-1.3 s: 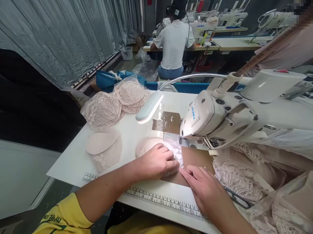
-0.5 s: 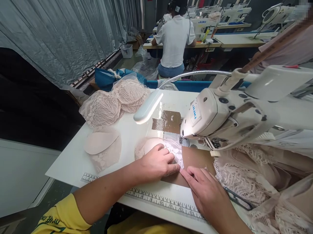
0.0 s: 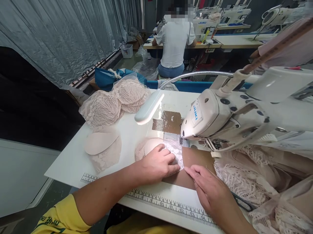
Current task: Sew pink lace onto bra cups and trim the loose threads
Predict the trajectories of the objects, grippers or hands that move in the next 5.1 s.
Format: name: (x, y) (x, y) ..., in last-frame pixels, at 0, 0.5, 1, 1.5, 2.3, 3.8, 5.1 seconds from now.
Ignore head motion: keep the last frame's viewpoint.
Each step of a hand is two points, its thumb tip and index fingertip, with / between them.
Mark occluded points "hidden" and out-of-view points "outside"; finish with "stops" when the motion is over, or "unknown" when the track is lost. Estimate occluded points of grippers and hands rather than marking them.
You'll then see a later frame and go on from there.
pink lace bra cup: (154, 147) (155, 147) (154, 145) (156, 135) (157, 129) (164, 164) (164, 136)
left hand: (173, 168)/(180, 167) (176, 167)/(182, 159) (174, 165)/(180, 158) (172, 154)/(180, 146) (171, 147)/(180, 142) (176, 156)/(182, 148) (175, 150)/(181, 145)
right hand: (198, 178)/(185, 167) (198, 176)/(181, 166) (198, 176)/(181, 167) (195, 161)/(181, 156) (195, 157)/(181, 147) (193, 156)/(181, 148) (192, 156)/(180, 148)

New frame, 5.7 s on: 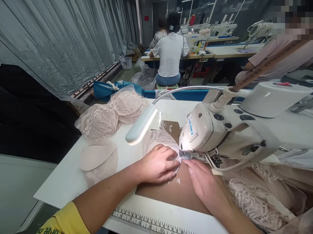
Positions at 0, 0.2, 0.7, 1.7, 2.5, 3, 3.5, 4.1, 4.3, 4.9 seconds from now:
pink lace bra cup: (162, 146) (162, 146) (162, 145) (162, 147) (162, 148) (161, 145) (159, 145) (160, 144) (159, 144) (158, 136)
left hand: (177, 174)/(181, 164) (178, 175)/(181, 167) (176, 172)/(180, 165) (176, 173)/(171, 172) (178, 175)/(179, 171) (177, 169)/(181, 162) (176, 170)/(179, 163) (177, 172)/(181, 167) (176, 169)/(180, 164) (170, 153)/(174, 147)
right hand: (194, 169)/(183, 160) (193, 170)/(182, 162) (196, 173)/(181, 161) (192, 178)/(179, 171) (192, 179)/(177, 170) (194, 177)/(180, 171) (196, 169)/(183, 160) (195, 175)/(181, 165) (195, 172)/(181, 160) (190, 170)/(182, 163)

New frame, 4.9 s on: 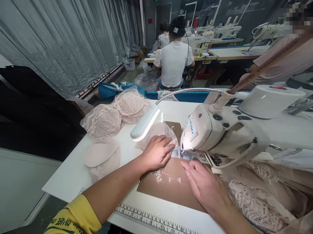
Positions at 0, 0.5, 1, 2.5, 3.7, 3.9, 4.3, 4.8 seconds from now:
pink lace bra cup: (159, 136) (148, 134) stops
pink lace bra cup: (103, 158) (103, 158) (99, 164) (168, 183) (164, 173) (164, 172) (162, 168) (161, 167)
left hand: (171, 153)/(176, 147) (165, 147)/(166, 138) (93, 158)/(91, 157) (179, 179)/(181, 159) (177, 176)/(182, 167) (175, 173)/(181, 164) (176, 168)/(182, 166) (175, 169)/(183, 165)
right hand: (191, 170)/(183, 163) (190, 172)/(183, 165) (188, 174)/(181, 166) (187, 174)/(184, 162) (196, 175)/(182, 167) stops

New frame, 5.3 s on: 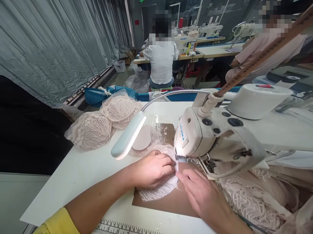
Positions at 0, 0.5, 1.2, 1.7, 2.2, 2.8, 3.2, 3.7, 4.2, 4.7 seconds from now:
pink lace bra cup: (158, 175) (158, 175) (159, 174) (159, 170) (159, 167) (160, 160) (160, 157) (159, 152) stops
left hand: (170, 175)/(175, 173) (170, 175)/(168, 174) (172, 174)/(178, 166) (170, 170)/(178, 164) (170, 167)/(175, 158) (165, 172)/(174, 168) (169, 172)/(178, 165) (171, 174)/(177, 163) stops
right hand: (190, 180)/(176, 173) (190, 180)/(177, 172) (190, 175)/(177, 165) (190, 175)/(178, 166) (189, 172)/(177, 164) (190, 180)/(174, 170) (191, 176)/(177, 168) (191, 179)/(177, 171) (191, 186)/(174, 177) (194, 184)/(179, 176)

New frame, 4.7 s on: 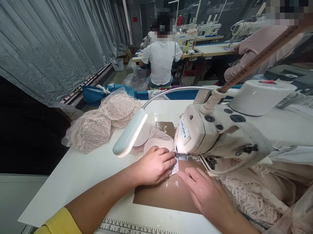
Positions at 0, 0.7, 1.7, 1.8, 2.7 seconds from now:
pink lace bra cup: (160, 148) (158, 142) (165, 169) (160, 165) (159, 163)
left hand: (172, 172)/(177, 162) (170, 163)/(174, 157) (173, 183)/(172, 175) (170, 180)/(175, 173) (168, 170)/(163, 176)
right hand: (194, 181)/(179, 174) (194, 173)/(179, 164) (193, 176)/(180, 168) (193, 178)/(179, 170) (188, 175)/(178, 171)

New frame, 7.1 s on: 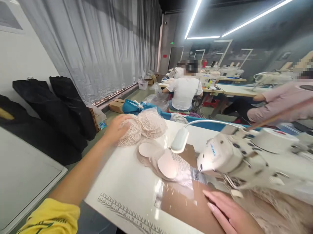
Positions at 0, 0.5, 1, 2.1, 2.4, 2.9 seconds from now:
pink lace bra cup: (172, 168) (181, 176) (185, 206) (199, 231) stops
dark thread snips: hidden outside hidden (216, 196) (221, 208) (207, 203)
left hand: (130, 124)/(132, 119) (173, 181)/(173, 185) (181, 197)/(177, 171) (206, 205)/(204, 202) (203, 202)/(204, 199) (207, 207)/(204, 211)

